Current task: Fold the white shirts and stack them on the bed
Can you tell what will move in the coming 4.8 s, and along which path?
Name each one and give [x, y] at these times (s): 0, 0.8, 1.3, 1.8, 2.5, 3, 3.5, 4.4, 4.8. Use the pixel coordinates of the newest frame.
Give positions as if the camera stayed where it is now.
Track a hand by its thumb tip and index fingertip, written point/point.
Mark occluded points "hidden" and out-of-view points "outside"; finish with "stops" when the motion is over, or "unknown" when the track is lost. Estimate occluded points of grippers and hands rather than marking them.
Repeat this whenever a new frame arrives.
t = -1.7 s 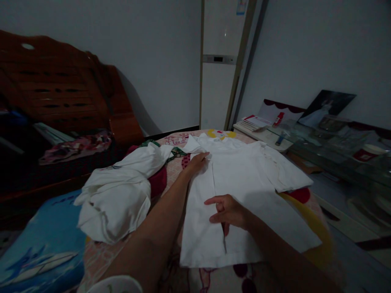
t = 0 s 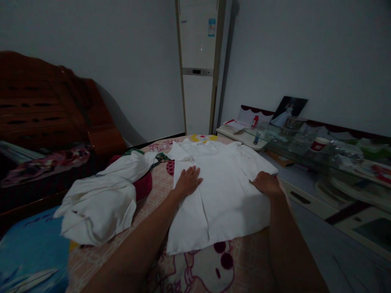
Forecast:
white T-shirt: [219, 184] [219, 184] [219, 183] [218, 184] [218, 183] [216, 183] [213, 183] [212, 183] [208, 183]
right hand: [254, 180]/[257, 181] [247, 177]/[247, 183] [240, 177]/[240, 182] [238, 175]/[238, 178] [251, 167]/[249, 168] [231, 174]/[229, 174] [238, 195]/[232, 187] [229, 153]/[226, 152] [207, 161]/[209, 157]

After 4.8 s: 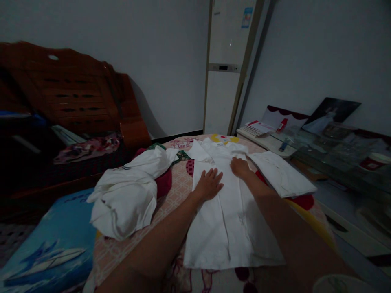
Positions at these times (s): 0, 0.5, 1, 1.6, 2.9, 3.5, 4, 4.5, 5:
left hand: [222, 185]/[222, 174] [222, 184]/[223, 175] [242, 221]/[253, 217] [247, 233]/[262, 239] [261, 273]/[266, 264] [232, 166]/[236, 163] [227, 166]/[229, 161] [244, 174]/[249, 170] [214, 159]/[216, 156]
right hand: [228, 164]/[230, 160] [258, 175]/[254, 177] [257, 183]/[254, 184] [257, 183]/[254, 184] [257, 184]/[253, 184] [251, 187]/[248, 181] [249, 187]/[248, 183] [247, 188]/[244, 179] [245, 190]/[243, 184]

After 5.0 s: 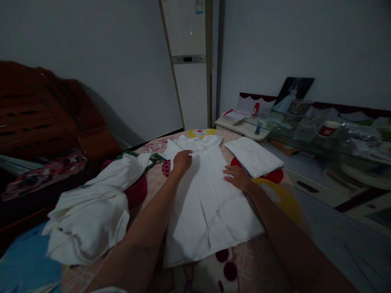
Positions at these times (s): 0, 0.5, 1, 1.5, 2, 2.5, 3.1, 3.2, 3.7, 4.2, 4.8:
left hand: [189, 156]/[192, 153] [184, 162]/[190, 156] [189, 162]/[194, 154] [188, 169]/[191, 169] [196, 181]/[193, 178] [195, 177]/[197, 180] [194, 180]/[196, 170] [194, 180]/[195, 169] [194, 180]/[196, 170] [195, 180]/[195, 169] [202, 185]/[202, 172]
right hand: [224, 179]/[222, 174] [224, 179]/[221, 174] [224, 178]/[221, 174] [224, 178]/[221, 174] [225, 178]/[222, 174] [225, 178]/[222, 174] [217, 181]/[213, 180] [208, 194]/[204, 197] [204, 204]/[201, 207] [207, 206]/[205, 208] [207, 203]/[204, 203]

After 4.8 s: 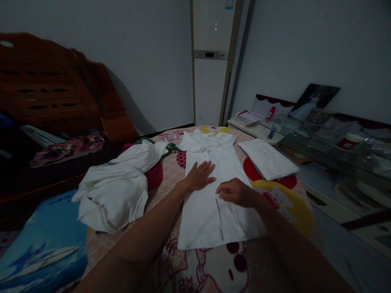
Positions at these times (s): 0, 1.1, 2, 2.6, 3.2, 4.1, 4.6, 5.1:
left hand: [214, 179]/[214, 166] [238, 213]/[249, 205] [217, 182]/[222, 174] [218, 181]/[222, 172] [212, 176]/[210, 165] [214, 210]/[218, 190] [215, 252]/[215, 237] [209, 236]/[214, 232]
right hand: [221, 196]/[217, 196] [242, 161]/[239, 159] [227, 205]/[219, 208] [219, 225]/[212, 230] [223, 184]/[219, 174] [226, 203]/[223, 186] [247, 236]/[239, 224] [254, 229]/[242, 225]

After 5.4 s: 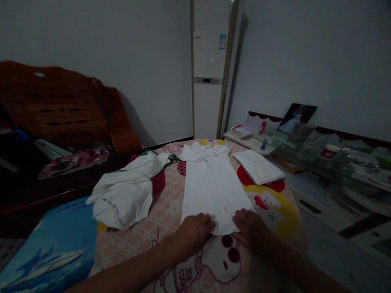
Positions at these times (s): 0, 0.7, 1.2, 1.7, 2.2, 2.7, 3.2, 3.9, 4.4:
white T-shirt: [214, 181] [211, 169] [210, 166] [209, 173] [216, 191] [215, 198] stops
left hand: [209, 233]/[211, 232] [192, 184]/[203, 181] [195, 197]/[202, 186] [192, 203]/[199, 203] [200, 222]/[206, 220] [187, 158]/[188, 156] [186, 157]/[187, 158] [181, 163]/[182, 161] [175, 155]/[175, 155]
right hand: [236, 233]/[234, 226] [240, 179]/[234, 177] [231, 189]/[223, 182] [235, 198]/[233, 201] [240, 220]/[238, 224] [226, 163]/[224, 167] unknown

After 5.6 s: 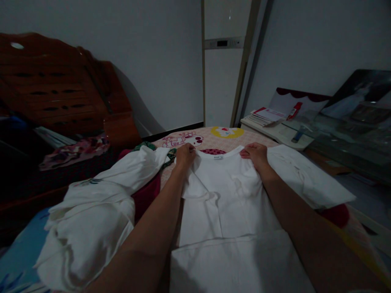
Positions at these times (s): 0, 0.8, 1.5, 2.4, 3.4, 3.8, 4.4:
left hand: [192, 152]/[194, 148] [176, 152]/[177, 150] [175, 157]/[177, 158] [201, 154]/[205, 152] [186, 152]/[187, 151] [184, 156]/[188, 155] [182, 152]/[182, 151]
right hand: [243, 148]/[245, 148] [241, 146]/[238, 144] [208, 194]/[210, 195] [207, 164]/[209, 170] [228, 159]/[224, 158] [227, 168]/[226, 166] [231, 166]/[227, 166]

